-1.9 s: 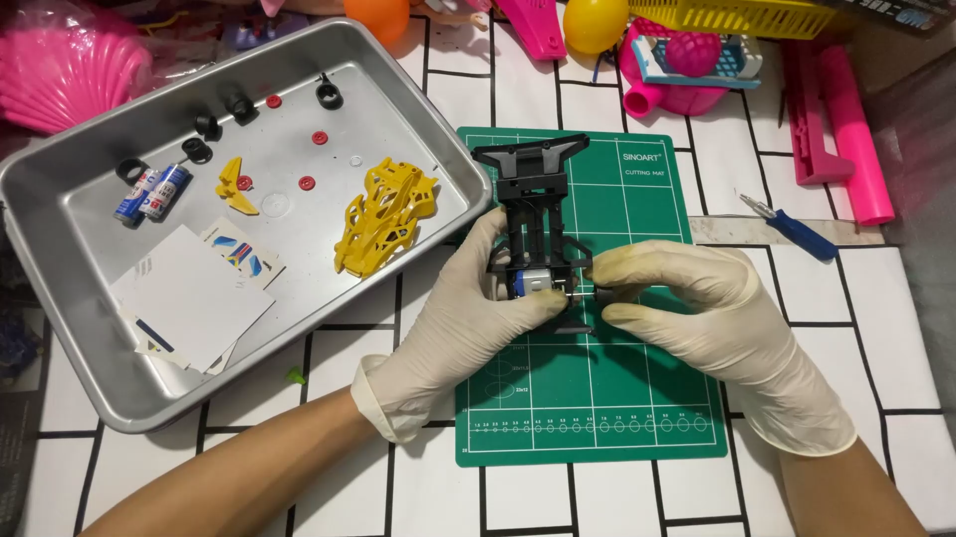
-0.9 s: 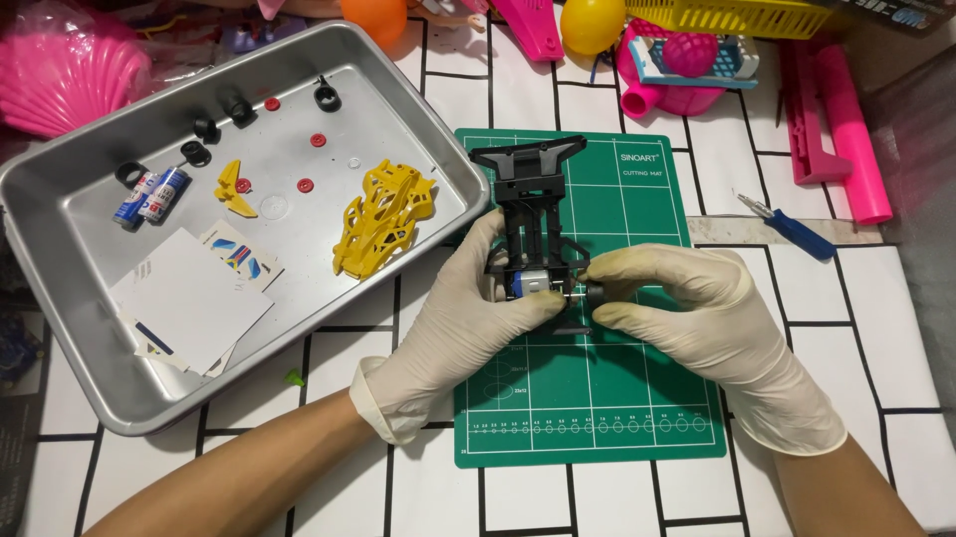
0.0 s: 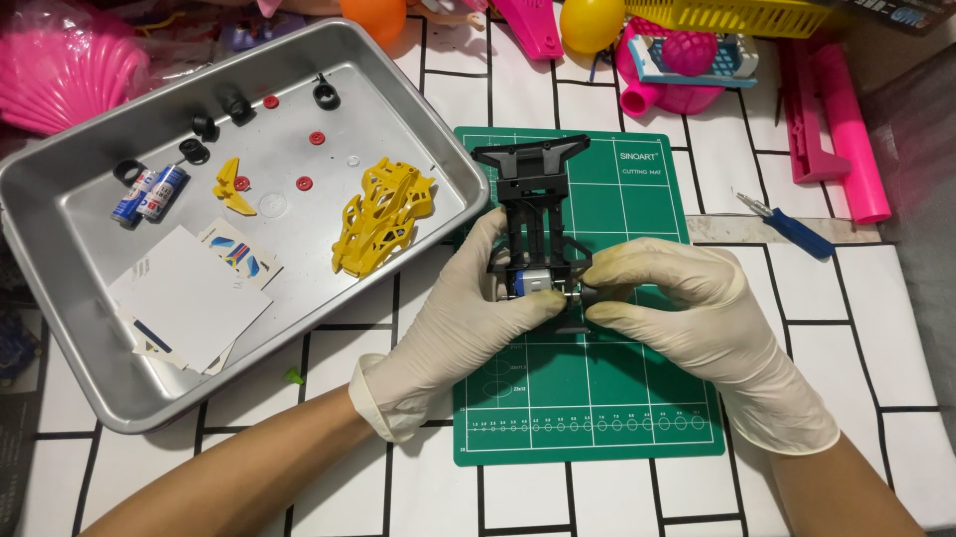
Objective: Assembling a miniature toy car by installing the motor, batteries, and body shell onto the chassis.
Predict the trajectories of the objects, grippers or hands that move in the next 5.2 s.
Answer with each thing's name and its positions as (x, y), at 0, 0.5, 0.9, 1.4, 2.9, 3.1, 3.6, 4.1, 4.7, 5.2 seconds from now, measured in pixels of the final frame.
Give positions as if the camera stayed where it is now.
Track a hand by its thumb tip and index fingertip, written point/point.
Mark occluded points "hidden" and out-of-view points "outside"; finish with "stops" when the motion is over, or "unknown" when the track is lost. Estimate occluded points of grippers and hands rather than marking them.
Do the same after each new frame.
black toy car chassis with motor: (536, 231) (535, 229) (534, 232) (535, 235) (562, 216) (635, 204) (672, 180) (648, 189) (646, 173) (633, 179)
small black wheel: (590, 295) (595, 289) (590, 296) (584, 299) (606, 273) hidden hidden hidden hidden hidden
small black wheel: hidden hidden hidden hidden hidden hidden hidden (534, 279) (512, 275) (529, 251)
left hand: (560, 298)/(544, 221) (509, 251)/(501, 207) (560, 290)/(548, 221) (560, 295)/(544, 224) (574, 264)/(566, 189) (630, 260)/(619, 179) (680, 250)/(653, 181) (576, 309)/(563, 195) (530, 286)/(538, 258) (536, 264)/(538, 228)
right hand: (589, 318)/(591, 281) (595, 311)/(594, 271) (589, 319)/(589, 281) (588, 320)/(582, 283) (620, 275)/(598, 192) (630, 240)/(628, 188) (677, 219)/(684, 152) (635, 237)/(644, 184) (605, 231)/(641, 182) (591, 231)/(627, 191)

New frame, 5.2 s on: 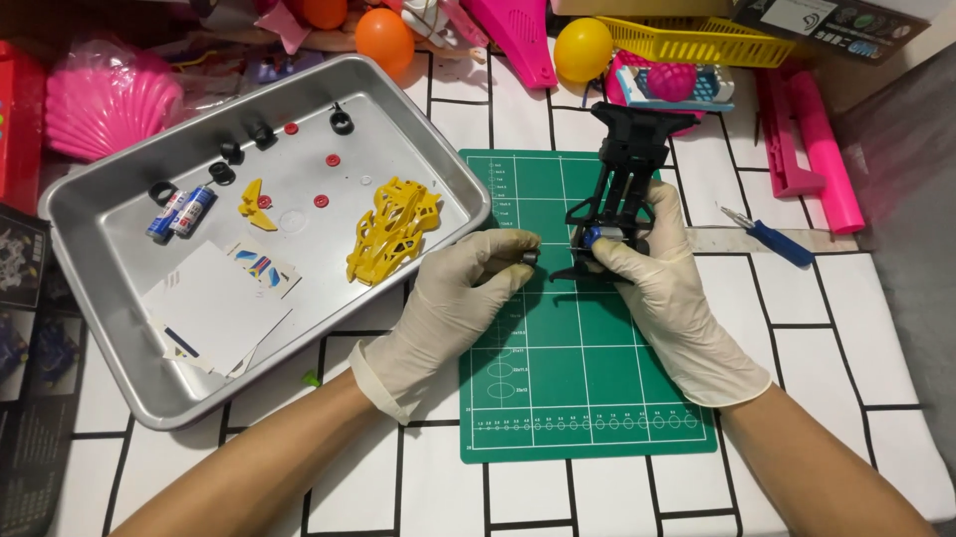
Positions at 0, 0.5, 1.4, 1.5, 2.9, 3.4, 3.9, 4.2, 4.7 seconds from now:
black toy car chassis with motor: (621, 191) (591, 197) (582, 213) stops
left hand: (535, 270)/(536, 237) (529, 264)/(528, 229) (525, 277)/(528, 243) (524, 278)/(529, 243) (530, 280)/(531, 253) (531, 282)/(529, 255) (534, 285)/(529, 254) (536, 286)/(529, 270) (538, 288)/(533, 255)
right hand: (584, 238)/(616, 202) (561, 246)/(588, 201) (566, 259)/(582, 213) (568, 258)/(583, 212) (568, 259)/(576, 221) stops

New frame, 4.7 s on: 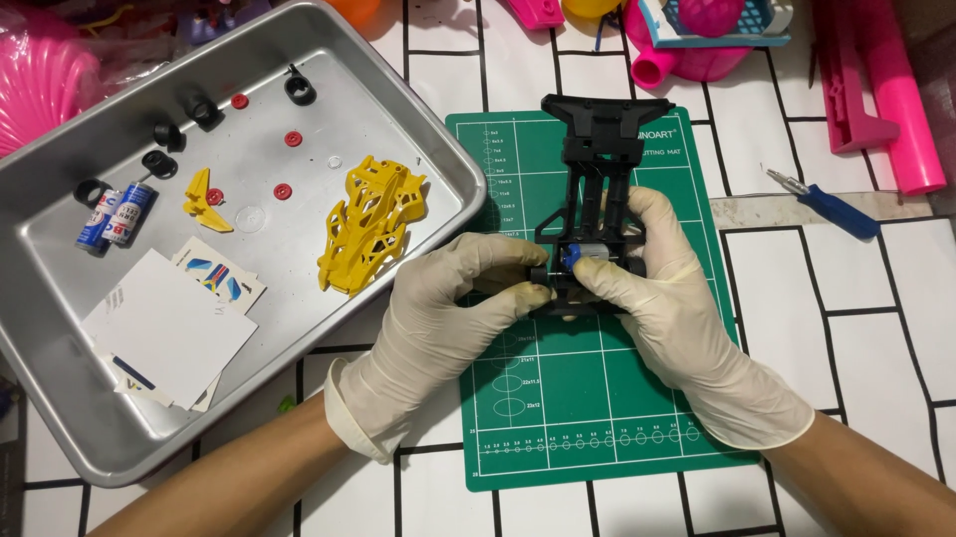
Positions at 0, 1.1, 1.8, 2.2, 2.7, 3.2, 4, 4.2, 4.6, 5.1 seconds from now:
left hand: (546, 294)/(539, 254) (541, 290)/(534, 272) (546, 301)/(537, 264) (546, 302)/(535, 287) (547, 312)/(534, 273) (533, 284)/(528, 247) (536, 301)/(528, 270) (537, 291)/(531, 257) (535, 302)/(527, 279) (521, 303)/(525, 287)
right hand: (581, 262)/(593, 202) (577, 267)/(595, 207) (575, 269)/(596, 207) (573, 281)/(598, 217) (571, 278)/(592, 220) (585, 258)/(612, 195) (577, 272)/(595, 209) (582, 265)/(607, 205) (575, 277)/(598, 217) (570, 278)/(585, 222)

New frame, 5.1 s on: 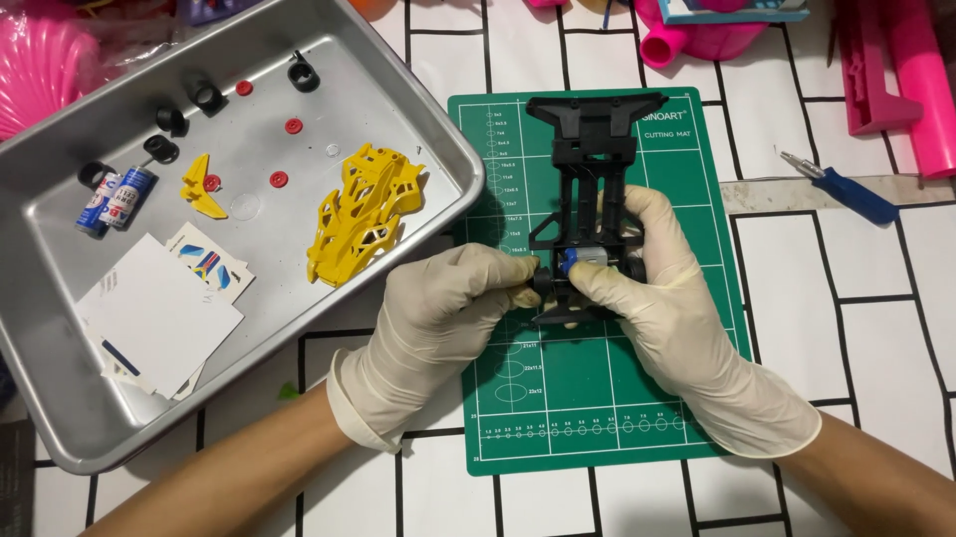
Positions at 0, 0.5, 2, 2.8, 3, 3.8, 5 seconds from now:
black toy car chassis with motor: (593, 201) (602, 192) (661, 161) (634, 177) (631, 177) (626, 186) (628, 195)
small black wheel: (635, 270) (648, 265) (695, 235) (669, 249) (666, 247) (664, 256) (668, 265)
small black wheel: (542, 280) (550, 275) (595, 234) (569, 251) (568, 251) (568, 261) hidden
black rubber tire: (303, 76) (303, 76) (286, 52) (552, 249) (550, 250) (557, 263) (559, 271)
left hand: (524, 291)/(528, 274) (542, 290)/(537, 259) (298, 61)/(285, 45) (545, 271)/(542, 227) (543, 272)/(543, 227) (550, 284)/(548, 239) (550, 291)/(545, 250)
right hand: (574, 266)/(591, 208) (566, 282)/(604, 190) (604, 251)/(656, 162) (576, 262)/(634, 171) (575, 261)/(631, 174) (570, 270)/(625, 179) (567, 279)/(628, 180)

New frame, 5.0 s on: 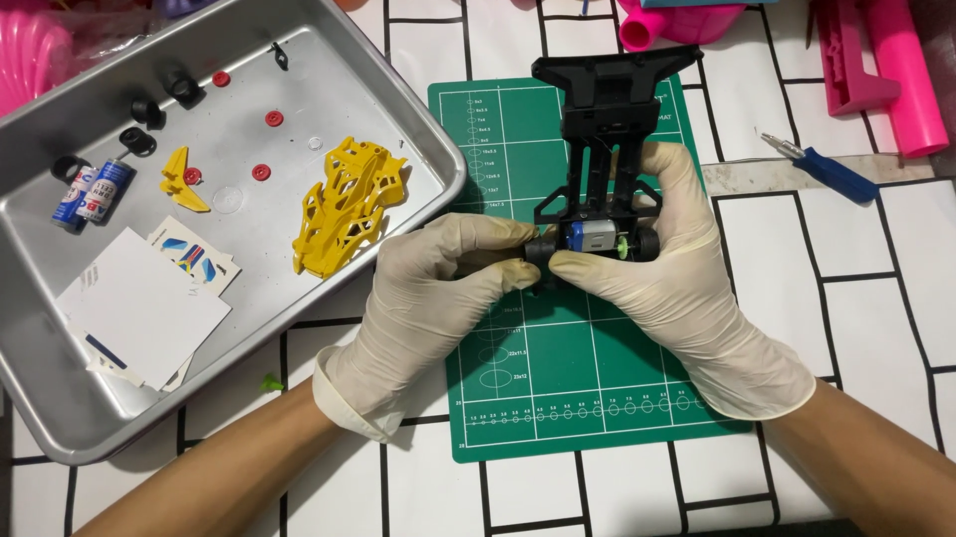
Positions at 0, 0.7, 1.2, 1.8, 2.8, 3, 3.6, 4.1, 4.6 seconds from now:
left hand: (531, 273)/(526, 233) (528, 274)/(520, 232) (531, 279)/(516, 240) (532, 281)/(514, 245) (537, 293)/(520, 243) (533, 291)/(520, 245) stops
right hand: (548, 260)/(605, 160) (546, 261)/(604, 160) (546, 264)/(602, 165) (547, 258)/(603, 165) (544, 269)/(593, 173) (545, 270)/(593, 180) (545, 276)/(602, 177) stops

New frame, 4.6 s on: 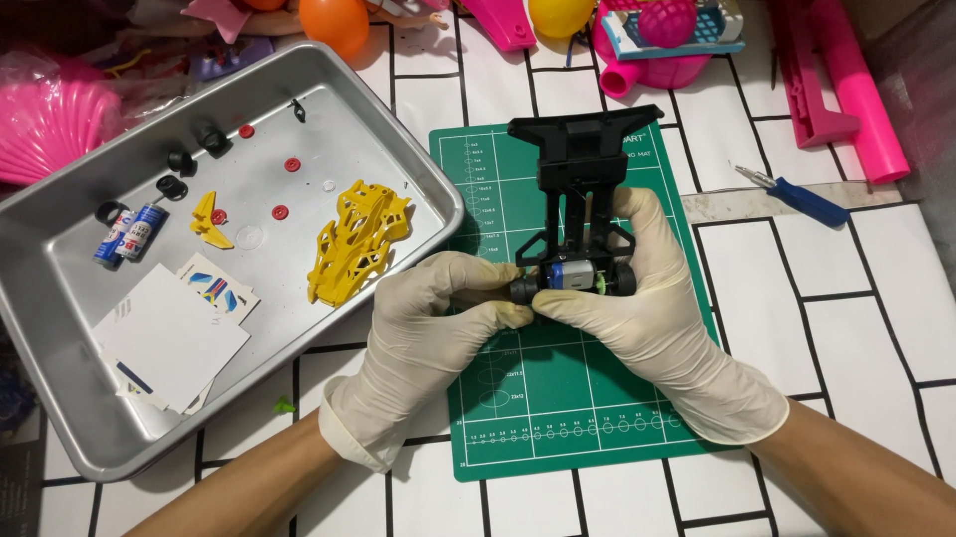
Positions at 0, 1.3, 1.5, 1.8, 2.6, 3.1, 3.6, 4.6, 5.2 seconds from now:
left hand: (527, 318)/(510, 278) (529, 322)/(508, 278) (523, 306)/(513, 267) (521, 307)/(516, 269) (521, 310)/(516, 277) (521, 313)/(512, 276) (511, 293)/(507, 252) (516, 304)/(505, 270) (523, 314)/(506, 274)

